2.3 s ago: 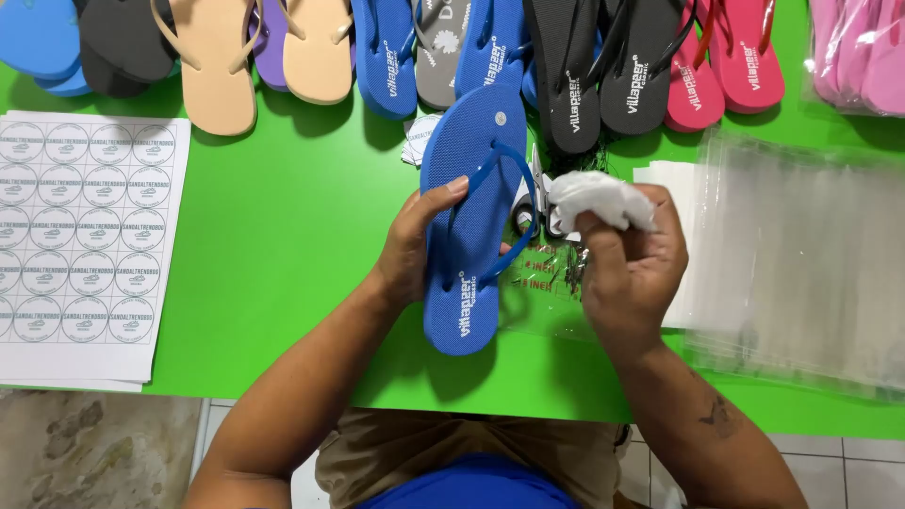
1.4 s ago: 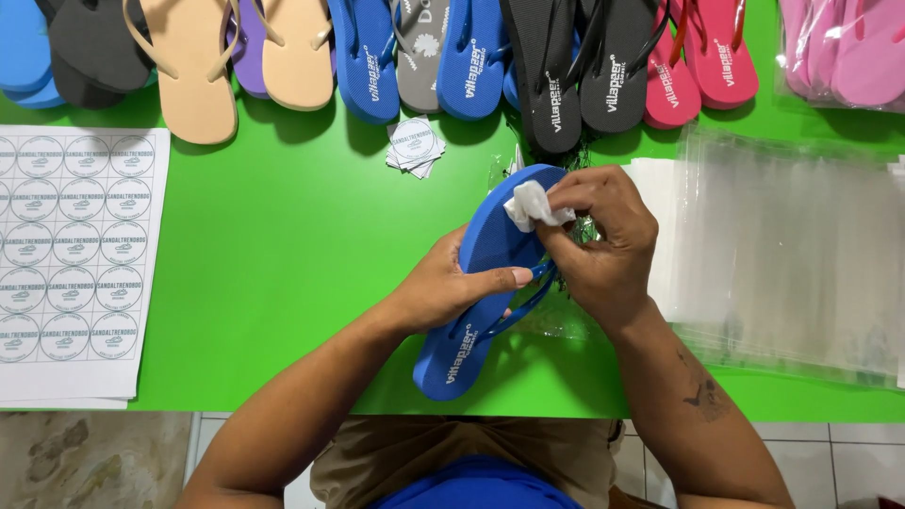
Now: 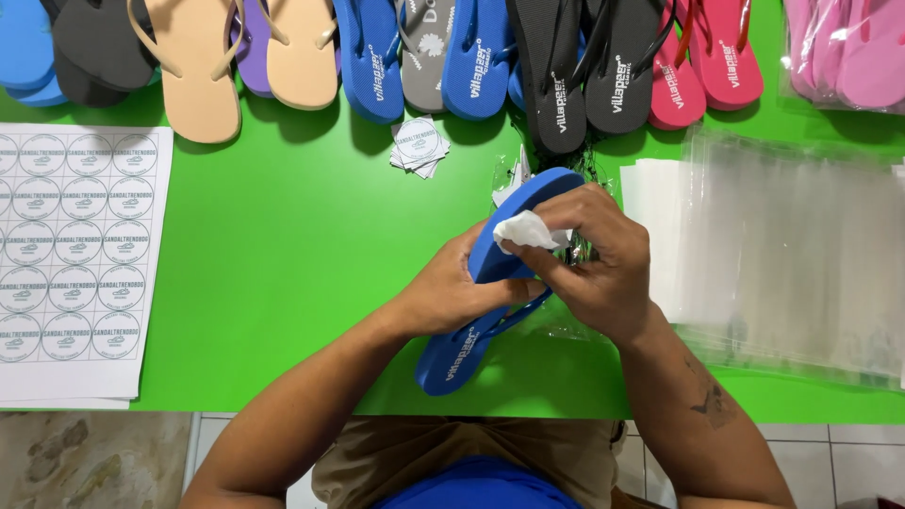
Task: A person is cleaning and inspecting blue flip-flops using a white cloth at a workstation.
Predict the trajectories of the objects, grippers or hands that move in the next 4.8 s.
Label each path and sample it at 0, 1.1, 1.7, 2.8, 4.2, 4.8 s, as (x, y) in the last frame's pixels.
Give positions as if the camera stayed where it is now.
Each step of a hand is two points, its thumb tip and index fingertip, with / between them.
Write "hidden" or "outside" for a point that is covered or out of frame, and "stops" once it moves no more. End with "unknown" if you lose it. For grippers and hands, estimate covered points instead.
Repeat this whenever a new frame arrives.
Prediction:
blue flip-flop: (492, 280) (485, 262) (486, 256) (485, 242) (439, 204) (455, 215)
crumpled white cloth: (527, 230) (594, 162) (617, 148) (511, 219) (485, 264) (489, 273)
left hand: (540, 286)/(530, 251) (493, 202)/(515, 229) (474, 182)/(515, 230) (455, 203)/(503, 195) (389, 158)/(437, 139) (405, 161)/(455, 155)
right hand: (509, 236)/(523, 226) (569, 174)/(593, 168) (599, 155)/(620, 156) (511, 225)/(519, 209) (482, 277)/(490, 266) (479, 280)/(496, 275)

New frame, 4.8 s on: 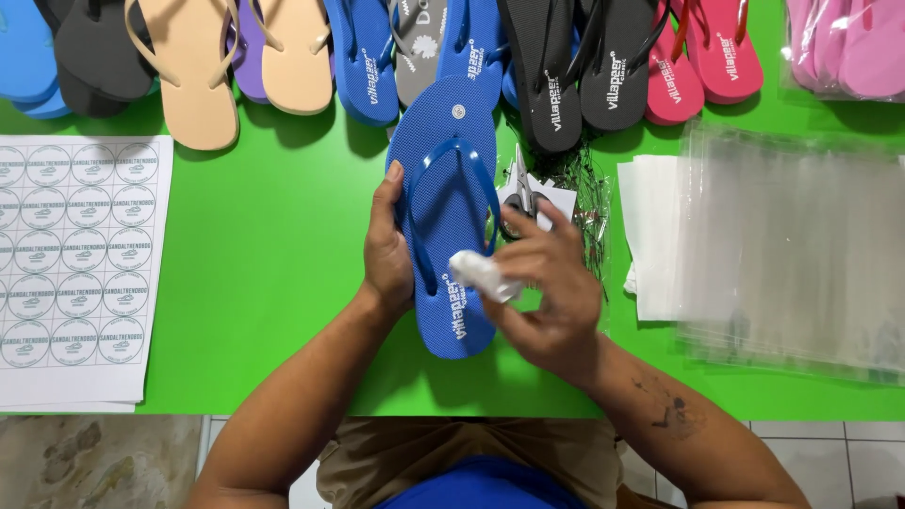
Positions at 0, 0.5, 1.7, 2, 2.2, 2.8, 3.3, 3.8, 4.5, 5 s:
blue flip-flop: (448, 216) (468, 235) (488, 279) (490, 276) (485, 261) (484, 265) (445, 215) (390, 191) (433, 201) (458, 213)
crumpled white cloth: (482, 274) (491, 232) (562, 176) (588, 160) (605, 153) (579, 161) (553, 190) (468, 260) (526, 198) (518, 221)
left hand: (397, 164)/(447, 156) (426, 176)/(481, 177) (480, 218)/(530, 232) (481, 214)/(530, 224) (457, 192)/(508, 197) (457, 189)/(501, 200) (397, 165)/(459, 170) (331, 169)/(379, 138) (378, 166)/(432, 145) (404, 168)/(451, 159)
right hand: (472, 282)/(490, 276) (484, 242)/(504, 237) (541, 190)/(573, 180) (563, 166)/(594, 167) (580, 161)/(605, 166) (555, 169)/(583, 175) (530, 207)/(551, 203) (456, 271)/(472, 259) (535, 201)/(528, 207) (533, 211)/(541, 197)

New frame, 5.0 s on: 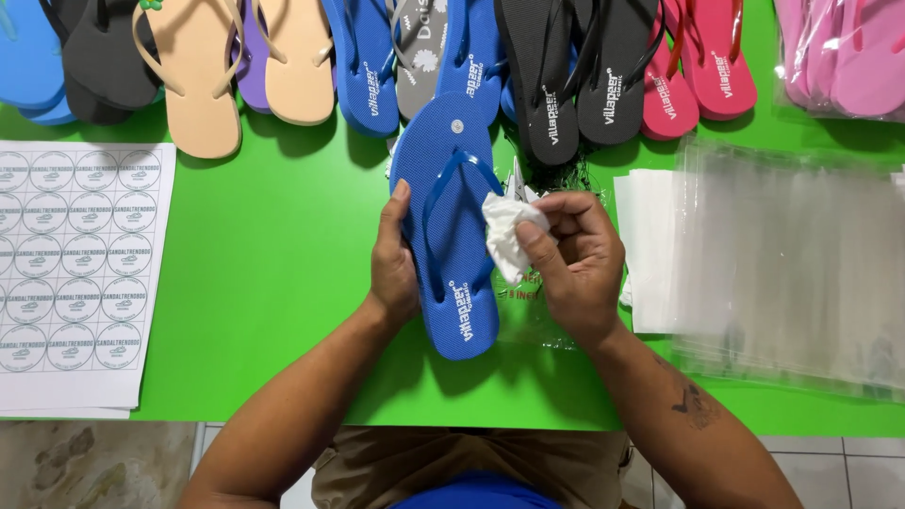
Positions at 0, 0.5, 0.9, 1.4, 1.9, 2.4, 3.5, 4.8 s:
blue flip-flop: (451, 225) (451, 233) (476, 254) (460, 226) (484, 222) (442, 197) (398, 176) (432, 188)
crumpled white cloth: (511, 233) (463, 239) (482, 207) (468, 229) (478, 207) (453, 240) (455, 238) (449, 250)
left hand: (398, 181)/(444, 172) (403, 189)/(446, 177) (454, 225)/(481, 207) (421, 205)/(454, 179) (443, 191)/(513, 208) (391, 178)/(457, 161) (350, 151)/(417, 144) (394, 182)/(441, 166)
right hand: (524, 224)/(533, 210) (465, 257)/(465, 227) (493, 238)/(493, 231) (480, 245)/(471, 232) (489, 240)/(489, 231) (467, 262)/(457, 239) (476, 260)/(458, 240) (463, 274)/(449, 253)

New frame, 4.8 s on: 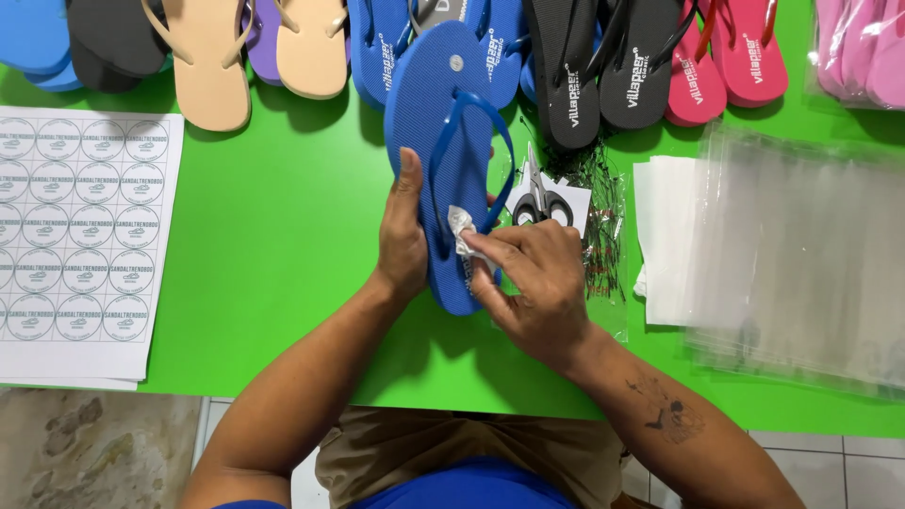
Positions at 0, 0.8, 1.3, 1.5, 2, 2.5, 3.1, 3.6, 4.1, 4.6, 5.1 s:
blue flip-flop: (450, 167) (486, 222) (478, 282) (473, 281) (465, 253) (440, 214) (410, 185) (446, 277) (452, 318) (452, 279) (446, 221)
crumpled white cloth: (465, 232) (604, 154) (576, 154) (562, 156) (539, 174) (490, 224) (490, 235) (554, 181) (535, 211) (557, 167) (498, 227)
left hand: (411, 159)/(460, 144) (459, 208)/(461, 192) (513, 224)/(499, 225) (509, 222)/(488, 223) (492, 184)/(471, 196) (440, 138)/(425, 160) (387, 110)/(377, 134) (485, 213)/(469, 216) (507, 278)/(489, 276) (490, 215)/(472, 224) (449, 145)/(435, 166)
right hand: (478, 257)/(465, 234) (595, 177)/(614, 138) (567, 171)/(576, 134) (558, 177)/(563, 146) (529, 199)/(544, 176) (489, 245)/(494, 221) (491, 252)/(494, 233) (552, 186)/(541, 162) (556, 218)/(537, 210) (552, 199)/(562, 173) (490, 247)/(498, 222)

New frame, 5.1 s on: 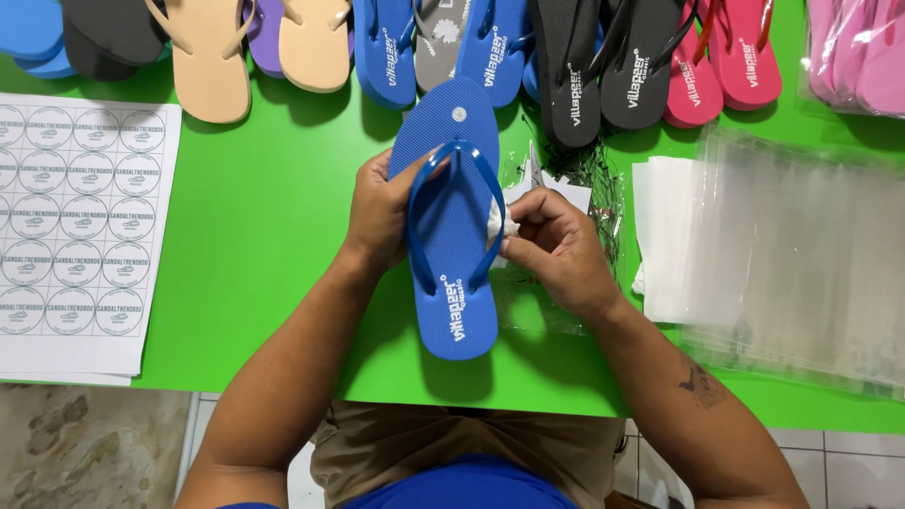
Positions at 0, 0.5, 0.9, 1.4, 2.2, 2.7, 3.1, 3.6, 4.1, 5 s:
blue flip-flop: (451, 218) (379, 155) (360, 144) (408, 172) (458, 277) (525, 140) (414, 181) (463, 290) (461, 281) (451, 239)
crumpled white cloth: (501, 225) (513, 209) (511, 212) (540, 199) (544, 190) (652, 142) (638, 141) (558, 165) (568, 170) (512, 201)
left hand: (455, 142)/(441, 163) (330, 101)/(329, 122) (292, 107)/(297, 121) (369, 105)/(368, 124) (492, 215)/(494, 207) (384, 121)/(415, 97) (368, 98)/(365, 107) (504, 198)/(504, 200) (494, 188)/(492, 188) (454, 139)/(449, 150)
right hand: (493, 245)/(501, 219) (506, 235)/(514, 213) (504, 238)/(520, 219) (537, 222)/(550, 203) (538, 204)/(541, 189) (644, 150)/(648, 160) (629, 152)/(642, 157) (549, 182)/(554, 155) (563, 180)/(575, 156) (513, 216)/(512, 194)

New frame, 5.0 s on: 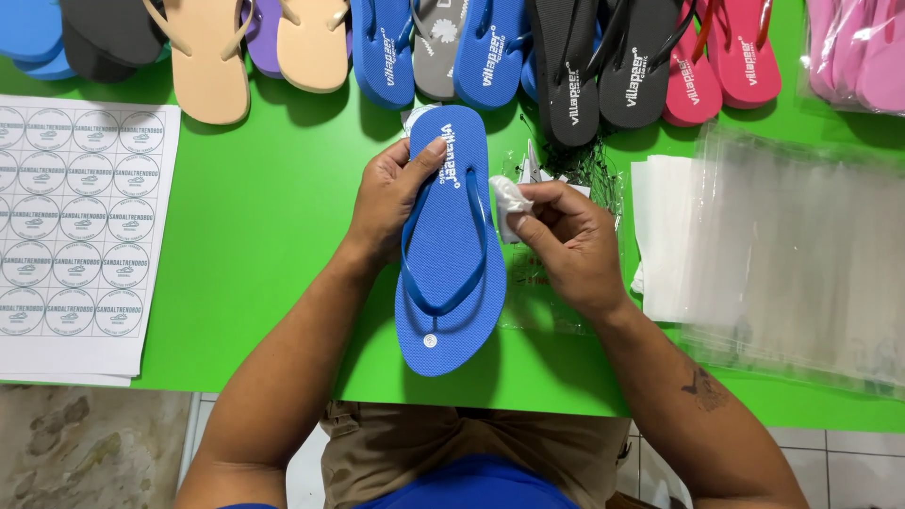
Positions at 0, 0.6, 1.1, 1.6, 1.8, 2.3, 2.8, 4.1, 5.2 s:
blue flip-flop: (448, 240) (425, 196) (396, 167) (395, 156) (384, 148) (509, 150) (464, 277) (359, 227) (321, 234)
crumpled white cloth: (509, 202) (510, 217) (502, 232) (545, 217) (489, 249) (632, 153) (540, 204) (570, 178) (554, 186)
left hand: (450, 139)/(446, 151) (371, 106)/(373, 127) (306, 106)/(315, 125) (298, 114)/(303, 132) (286, 115)/(290, 133) (311, 118)/(406, 124) (484, 225)/(504, 231) (346, 141)/(346, 153) (358, 198)/(324, 117)
right hand: (510, 217)/(508, 195) (511, 229)/(509, 211) (506, 242)/(510, 226) (538, 228)/(557, 215) (498, 261)/(502, 243) (622, 168)/(636, 154) (534, 212)/(538, 198) (571, 186)/(574, 172) (556, 192)/(560, 173)

